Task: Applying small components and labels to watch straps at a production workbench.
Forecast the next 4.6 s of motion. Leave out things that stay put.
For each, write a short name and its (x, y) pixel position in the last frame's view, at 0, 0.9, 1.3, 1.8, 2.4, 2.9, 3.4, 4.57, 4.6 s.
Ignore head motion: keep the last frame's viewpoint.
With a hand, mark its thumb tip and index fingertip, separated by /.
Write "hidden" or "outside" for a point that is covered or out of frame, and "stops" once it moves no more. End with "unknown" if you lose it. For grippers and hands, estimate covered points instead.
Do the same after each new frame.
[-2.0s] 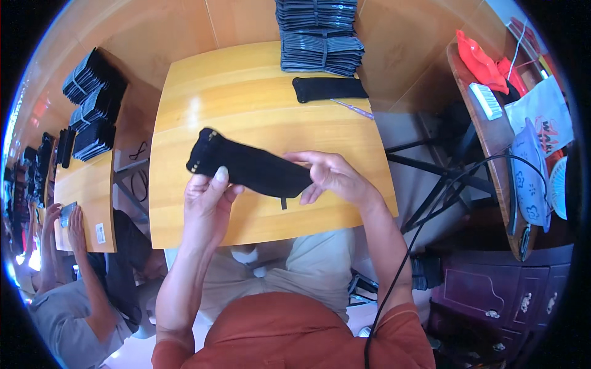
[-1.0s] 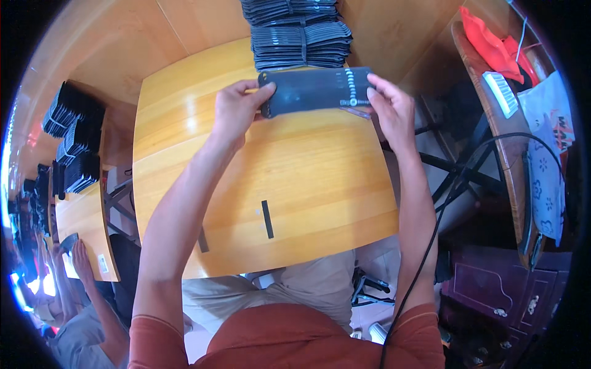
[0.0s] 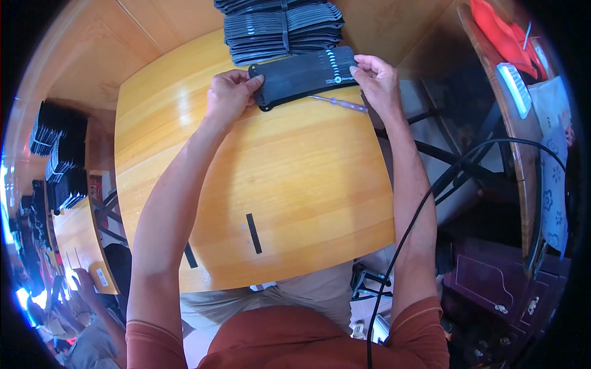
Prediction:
wide row of black watch straps: (305, 75) (319, 70) (322, 72) (322, 74) (323, 75) (320, 77) (322, 78) (316, 91) (316, 91)
purple-handled screwdriver: (340, 102) (340, 102) (340, 102) (340, 102) (340, 102) (340, 102) (340, 102) (341, 127) (341, 131)
left hand: (262, 78)/(258, 82) (309, 60)/(312, 54) (307, 64)/(313, 50) (307, 65)/(312, 59) (322, 85)/(315, 65) (314, 93)/(313, 66) (311, 91)/(310, 66) stops
right hand: (353, 67)/(354, 58) (348, 71)/(351, 59) (348, 73)/(348, 61) (349, 74)/(353, 63) (349, 73)/(353, 64) (347, 76)/(351, 67) (349, 83)/(353, 73) (362, 137)/(359, 125) (363, 140)/(359, 129)

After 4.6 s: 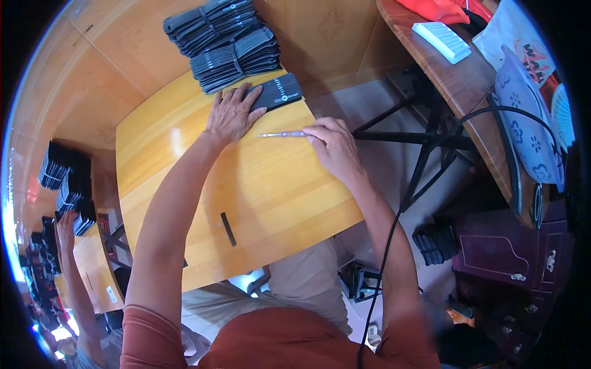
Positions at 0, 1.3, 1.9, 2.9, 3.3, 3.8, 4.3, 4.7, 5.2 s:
purple-handled screwdriver: (290, 134) (299, 184) (305, 188) stops
narrow stack of black watch straps: hidden hidden hidden hidden hidden (368, 223) (365, 234) (417, 223) (366, 241)
second narrow stack of black watch straps: hidden hidden hidden hidden hidden (346, 257) (349, 270) (356, 259) (350, 257)
left hand: (264, 110)/(259, 86) (196, 273)/(187, 264) (202, 275)/(196, 265) (199, 277)/(195, 267) (201, 280)/(199, 273) (330, 291)/(334, 265) (357, 272)/(352, 259) (353, 272)/(354, 258) (354, 262)/(354, 250)
right hand: (314, 138)/(309, 129) (321, 201)/(318, 189) (327, 221)/(333, 204) (319, 258)/(318, 250) (326, 244)/(327, 241) (362, 250)/(365, 239) (366, 255)/(367, 248) (426, 223)/(422, 228) (373, 242)/(374, 235)

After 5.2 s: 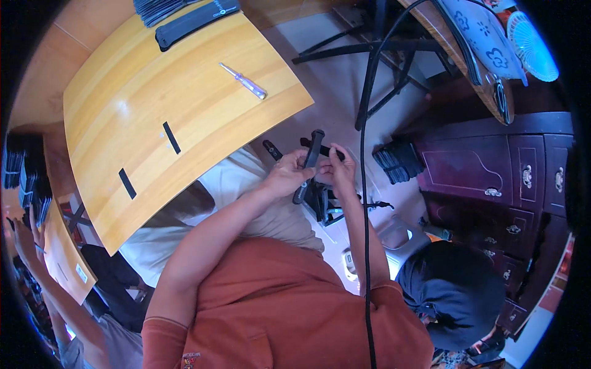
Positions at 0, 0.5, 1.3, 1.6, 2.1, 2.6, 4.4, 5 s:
purple-handled screwdriver: (244, 81) (244, 81) (244, 81) (244, 81) (247, 77) (178, 197) (164, 204) (160, 200)
narrow stack of black watch straps: (323, 149) (327, 141) (231, 167) (164, 189) (149, 204) (125, 209) (118, 226) (118, 229)
left hand: (314, 170)/(312, 158) (310, 168)/(297, 151) (263, 206)/(274, 186) (193, 205)/(200, 189) (176, 214)/(172, 199) (152, 210)/(150, 195) (159, 210)/(149, 199) (158, 209)/(149, 199)
right hand: (331, 149)/(331, 144) (331, 153)/(335, 142) (275, 214)/(278, 202) (243, 194)/(241, 173) (251, 86)/(253, 71) (183, 194)/(175, 182) (183, 206)/(165, 199) (182, 207)/(165, 198)

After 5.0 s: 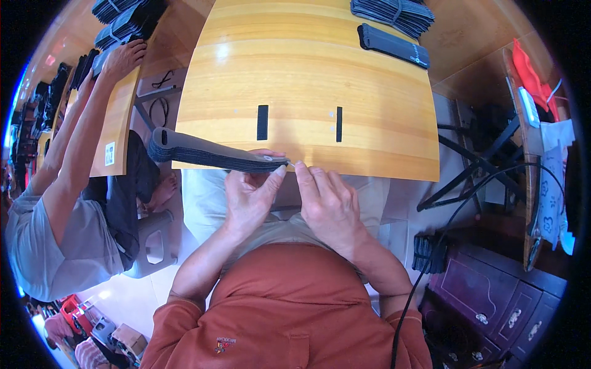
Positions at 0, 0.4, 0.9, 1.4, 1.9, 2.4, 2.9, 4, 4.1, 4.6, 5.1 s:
narrow stack of black watch straps: (218, 153) (219, 150) (220, 145) (219, 168) (228, 143) (266, 143) (254, 134) (211, 163) (207, 161) (201, 161) (195, 158)
single black watch strap: hidden hidden hidden hidden hidden hidden hidden (366, 37) (335, 45) (273, 49) (236, 47)
left hand: (283, 170)/(278, 154) (281, 173)/(276, 157) (281, 176)/(274, 156) (286, 176)/(275, 164) (285, 184)/(278, 168) (287, 213)/(288, 195) (283, 211)/(283, 190) (216, 230)/(221, 211) (217, 228)/(221, 209) (216, 220)/(217, 201) (213, 214)/(213, 196)
right hand: (309, 186)/(302, 167) (307, 183)/(300, 169) (301, 184)/(297, 169) (306, 188)/(298, 173) (305, 188)/(294, 176) (312, 211)/(297, 201) (292, 206)/(292, 196) (425, 65)/(428, 64) (370, 61)/(377, 59) (274, 83)/(274, 80) (234, 83)/(234, 78)

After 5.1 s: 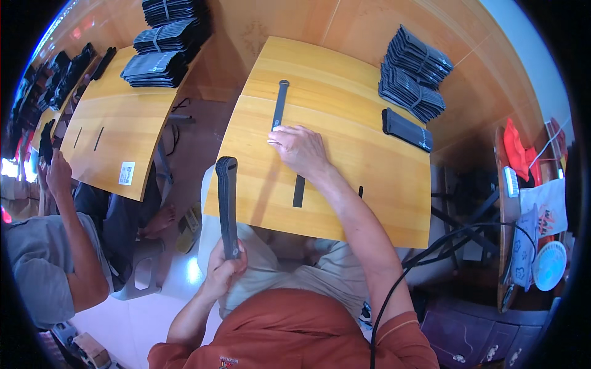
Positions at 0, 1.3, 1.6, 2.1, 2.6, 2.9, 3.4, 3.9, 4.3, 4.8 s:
narrow stack of black watch straps: (227, 208) (210, 207) (211, 191) (239, 208) (244, 206) (243, 205) (236, 211) (234, 228) (236, 217) (240, 211)
single black watch strap: (280, 107) (257, 102) stops
left hand: (238, 263)/(240, 246) (241, 240)/(245, 228) (249, 221)/(250, 208) (279, 231)/(278, 213) (286, 235)/(285, 214) (287, 234)/(286, 214) (289, 233)/(283, 215) (290, 234)/(281, 218) (287, 235)/(280, 217) (285, 235)/(281, 216)
right hand: (273, 143)/(274, 138) (275, 158)/(279, 143) (301, 218)/(294, 199) (307, 245)/(301, 228) (315, 245)/(309, 227) (317, 244)/(310, 230) (314, 246)/(308, 229) (308, 246)/(306, 225) (309, 244)/(303, 225) (312, 243)/(305, 226)

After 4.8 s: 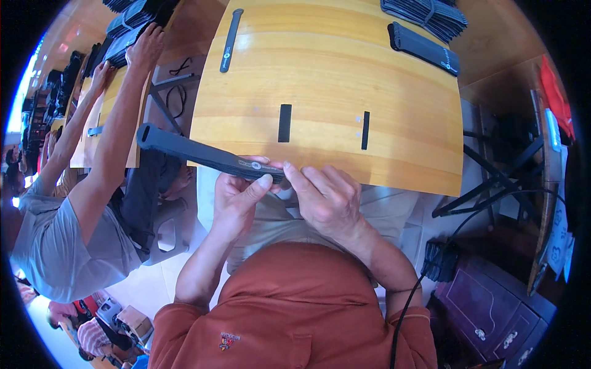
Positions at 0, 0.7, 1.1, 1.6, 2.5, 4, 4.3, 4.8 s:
narrow stack of black watch straps: (211, 157) (222, 147) (218, 147) (220, 152) (225, 160) (251, 147) (269, 153) (219, 178)
left hand: (267, 179)/(263, 156) (280, 190)/(274, 174) (273, 191)/(268, 173) (279, 190)/(273, 172) (286, 195)/(279, 176) (255, 223)/(268, 202) (263, 216)/(270, 208) (224, 226)/(226, 228)
right hand: (306, 187)/(290, 166) (311, 195)/(294, 179) (317, 196)/(306, 179) (307, 200)/(298, 185) (306, 198)/(298, 183) (294, 209)/(294, 204) (281, 216)/(279, 207) (438, 37)/(442, 32)

